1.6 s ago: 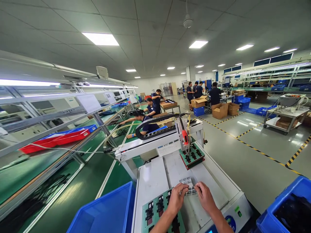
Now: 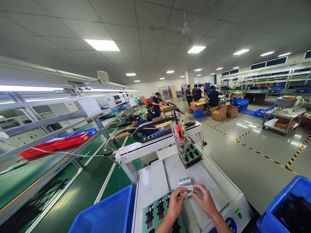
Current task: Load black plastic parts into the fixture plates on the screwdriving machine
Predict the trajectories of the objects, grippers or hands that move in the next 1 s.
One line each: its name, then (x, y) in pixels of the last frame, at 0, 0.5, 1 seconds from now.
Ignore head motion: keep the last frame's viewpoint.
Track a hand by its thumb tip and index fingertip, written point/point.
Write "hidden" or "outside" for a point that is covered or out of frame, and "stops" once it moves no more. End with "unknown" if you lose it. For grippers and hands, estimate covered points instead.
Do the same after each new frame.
left hand: (188, 191)/(188, 192) (189, 192)/(189, 194) (185, 191)/(184, 198)
right hand: (194, 192)/(193, 190) (196, 192)/(194, 182) (194, 198)/(191, 190)

